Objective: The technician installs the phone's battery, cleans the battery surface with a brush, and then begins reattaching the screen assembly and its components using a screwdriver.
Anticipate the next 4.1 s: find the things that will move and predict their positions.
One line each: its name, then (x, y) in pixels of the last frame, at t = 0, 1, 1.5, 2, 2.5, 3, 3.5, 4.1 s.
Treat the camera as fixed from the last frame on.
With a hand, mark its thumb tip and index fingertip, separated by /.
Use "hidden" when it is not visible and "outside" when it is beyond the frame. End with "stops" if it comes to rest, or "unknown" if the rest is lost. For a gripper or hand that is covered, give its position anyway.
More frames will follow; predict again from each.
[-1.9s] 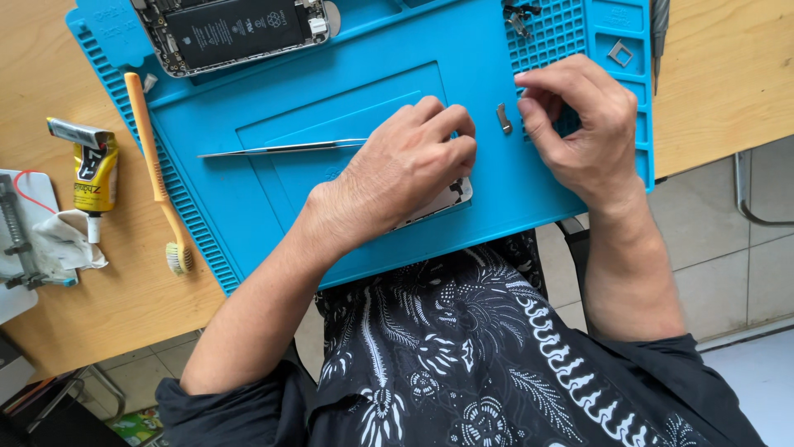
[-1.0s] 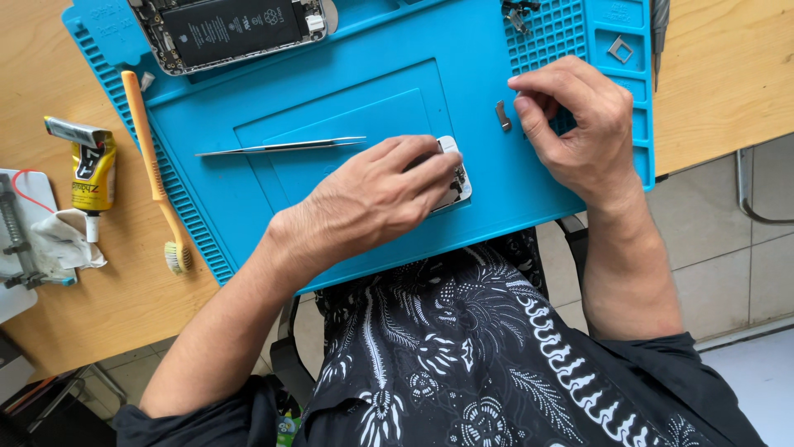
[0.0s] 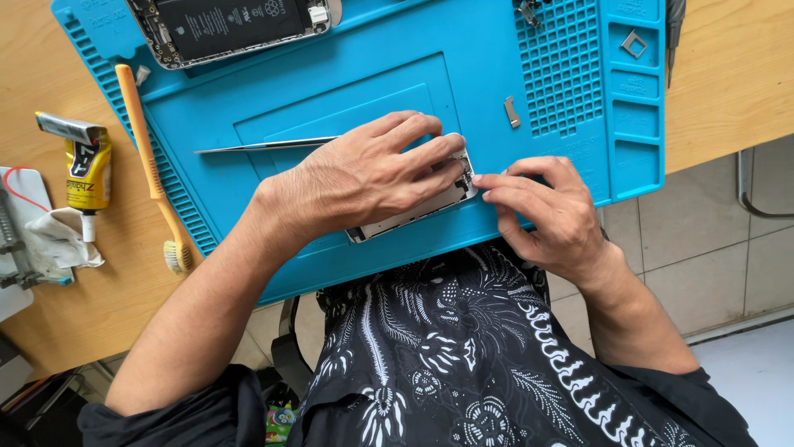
white phone screen assembly: (407, 190) (405, 189) (403, 191) (402, 181) (412, 168) stops
left hand: (439, 164)/(461, 157) (447, 169)/(456, 159) (449, 172)/(453, 161) (433, 203)/(456, 137) (438, 196)/(461, 126) (438, 193)/(463, 129) (438, 195)/(460, 129) (434, 173)/(476, 146)
right hand: (502, 192)/(487, 196) (489, 199)/(470, 181) (478, 195)/(469, 184) (493, 194)/(475, 176) (510, 181)/(483, 169) (495, 183)/(480, 169) (500, 181)/(482, 169) (529, 117)/(509, 91)

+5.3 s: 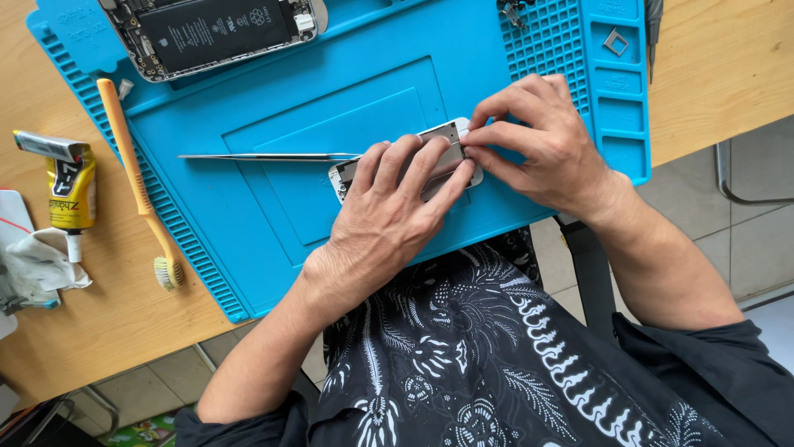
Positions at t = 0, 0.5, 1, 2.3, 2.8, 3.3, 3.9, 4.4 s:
precision screwdriver: (654, 17) outside outside (595, 112) (582, 129) (579, 134) (576, 126) (581, 113)
left hand: (451, 179)/(468, 163) (439, 182)/(473, 155) (456, 177)/(478, 157) (463, 164)/(455, 154) (450, 152)/(436, 162) (450, 157)/(436, 162) (441, 145)/(436, 164) (364, 104)/(387, 114)
right hand: (464, 140)/(468, 142) (634, 10)/(678, 23) outside (600, 115)/(722, 72) (585, 138)/(719, 107) (579, 146)/(714, 116) (574, 135)/(707, 96) (584, 121)/(718, 89)

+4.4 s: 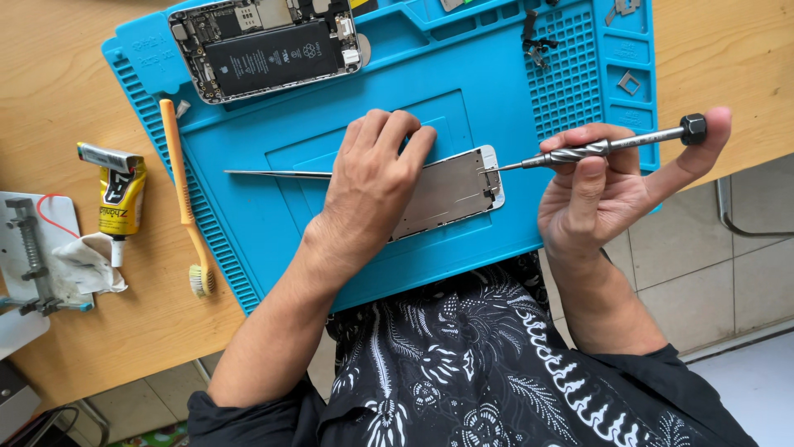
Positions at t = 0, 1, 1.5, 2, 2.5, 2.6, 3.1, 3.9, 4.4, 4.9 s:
precision screwdriver: (595, 149) (587, 156) (587, 157) (585, 157) (583, 157) (583, 156) (623, 166) (573, 174) (544, 169) (538, 164)
left hand: (396, 134)/(418, 144) (470, 171)/(456, 181) (475, 177)/(463, 175) (467, 169)/(458, 179) (465, 168)/(460, 177) (466, 170)/(460, 178) (480, 201)/(499, 182) (483, 204)/(503, 186) (486, 203)/(502, 188) (475, 199)/(497, 184)
right hand: (598, 156)/(719, 133) (585, 168)/(706, 139) (587, 167)/(706, 141) (584, 169)/(704, 141) (579, 166)/(698, 140) (581, 167)/(699, 138) (614, 168)/(730, 165) (558, 181)/(636, 177) (529, 181)/(576, 170) (528, 173)/(566, 162)

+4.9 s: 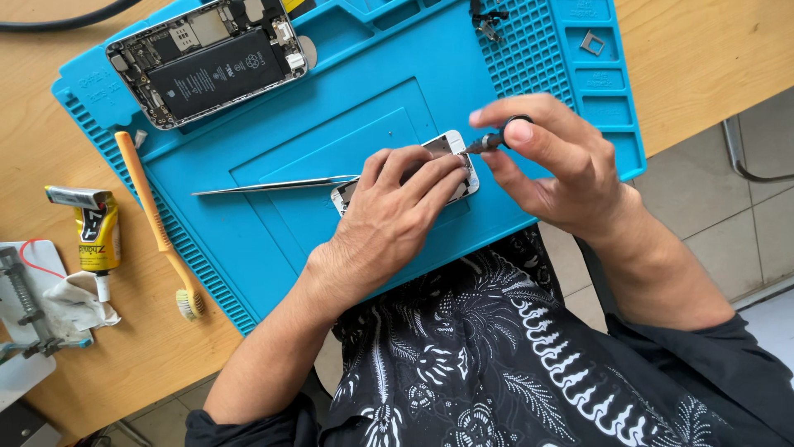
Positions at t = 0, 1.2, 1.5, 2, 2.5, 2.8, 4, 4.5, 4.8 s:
precision screwdriver: (491, 142) (496, 151) (499, 149) (555, 120) (569, 111) (603, 101) (619, 136) (539, 171) (527, 170)
left hand: (442, 185)/(463, 167) (440, 199)/(468, 174) (442, 198)/(468, 174) (441, 197)/(468, 175) (357, 128)/(381, 135) (401, 184)/(407, 172) (447, 185)/(422, 135) (444, 205)/(459, 158) (443, 204)/(458, 159)
right hand: (488, 152)/(512, 136) (480, 160)/(511, 150) (490, 162)/(522, 147) (536, 127)/(615, 109) (546, 120)/(640, 93) (578, 121)/(715, 71) (556, 140)/(749, 117) (517, 174)/(595, 174) (505, 175)/(577, 173)

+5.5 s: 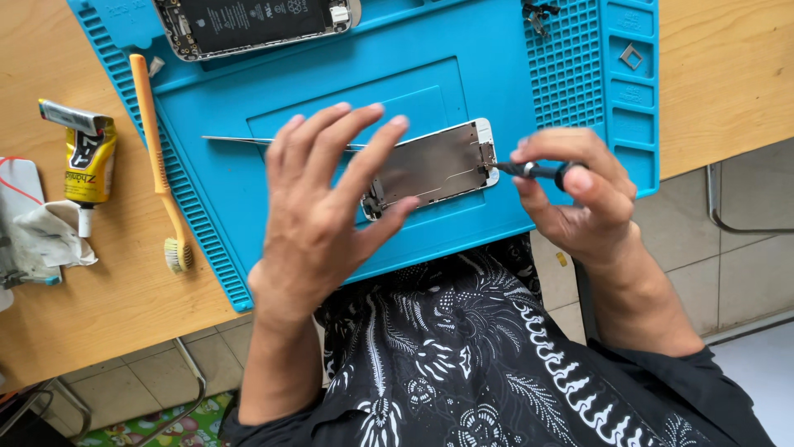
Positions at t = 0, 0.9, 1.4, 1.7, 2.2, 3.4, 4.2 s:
white phone screen assembly: (427, 168) (420, 170) (420, 170) (410, 163) (391, 162) (377, 168) (377, 168)
precision screwdriver: (536, 170) (531, 166) (521, 173) (702, 78) (692, 8) (692, 8) hidden
small metal home button bracket: (488, 155) (488, 155) (488, 155) (470, 149) (451, 142) stops
black camera flex cable: (538, 10) (538, 10) (538, 10) (538, 10) (538, 10) (353, 141) (284, 191)
left hand: (419, 192)/(399, 124) (437, 213)/(427, 147) (437, 208)/(436, 147) (428, 206)/(421, 139) (366, 175)/(351, 139) (320, 157)/(317, 146) (272, 203)/(269, 198)
right hand: (522, 179)/(569, 175) (525, 174)/(576, 171) (508, 178)/(546, 179) (668, 80)/outside (579, 20)/(586, 1) (365, 132)/(357, 116) (342, 199)/(317, 191)

